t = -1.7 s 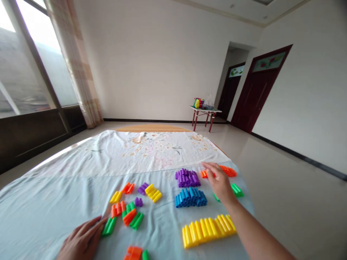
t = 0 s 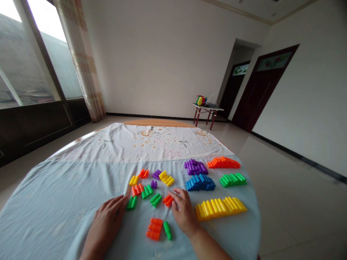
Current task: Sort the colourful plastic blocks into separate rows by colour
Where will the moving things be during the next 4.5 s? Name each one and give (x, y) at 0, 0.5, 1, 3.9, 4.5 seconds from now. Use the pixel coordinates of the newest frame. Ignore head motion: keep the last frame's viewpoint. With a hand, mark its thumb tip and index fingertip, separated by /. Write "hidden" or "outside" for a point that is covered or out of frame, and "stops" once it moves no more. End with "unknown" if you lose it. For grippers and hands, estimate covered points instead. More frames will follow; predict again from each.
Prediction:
right hand: (174, 203)/(167, 192) (170, 207)/(166, 191) (170, 206)/(166, 192) (207, 170)/(199, 163) (162, 213)/(155, 201)

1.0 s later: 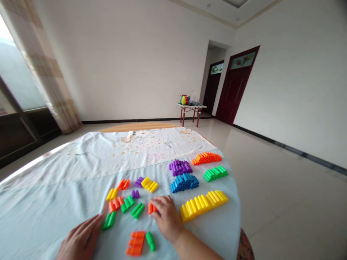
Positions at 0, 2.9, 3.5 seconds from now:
right hand: (154, 215)/(149, 201) (188, 170)/(180, 164) (145, 225)/(136, 215)

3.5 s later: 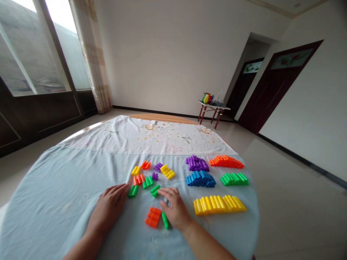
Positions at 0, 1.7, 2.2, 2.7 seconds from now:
green two-tube block: (156, 191) (231, 171) (231, 173) hidden
right hand: (162, 203)/(156, 191) (239, 176)/(226, 165) (239, 179)/(225, 169) (219, 172)/(207, 163)

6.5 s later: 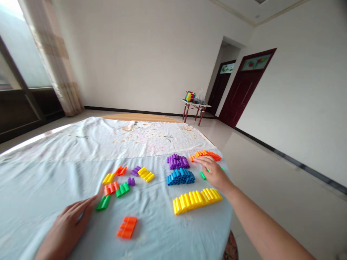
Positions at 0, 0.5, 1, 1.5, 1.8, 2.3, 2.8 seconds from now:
small purple block: (131, 181) (131, 181) (131, 181) (131, 181) (131, 181) (130, 182) (139, 189)
right hand: (203, 168)/(192, 161) (123, 245)/(123, 218) (121, 250)/(127, 214) (122, 250)/(124, 221) (122, 243)/(126, 217) (131, 189)/(128, 177) (141, 184)/(136, 180)

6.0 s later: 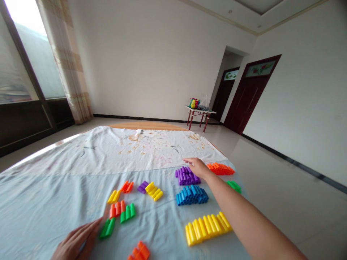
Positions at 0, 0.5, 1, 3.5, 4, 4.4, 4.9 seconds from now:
orange three-tube block: (139, 253) (139, 253) (146, 242) (223, 165) (223, 166) hidden hidden
right hand: (191, 165)/(182, 159) (144, 235)/(135, 217) outside/(134, 237) (222, 164)/(220, 159) (229, 168)/(220, 159) (220, 160)/(212, 153) (152, 227)/(140, 218)

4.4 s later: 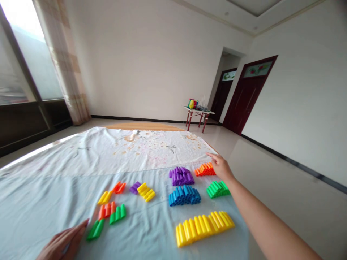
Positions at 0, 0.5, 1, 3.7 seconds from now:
green three-tube block: (118, 214) (118, 214) (116, 219) (221, 182)
right hand: (213, 160)/(206, 153) (139, 229)/(127, 221) (120, 228)/(114, 209) (227, 187)/(215, 173)

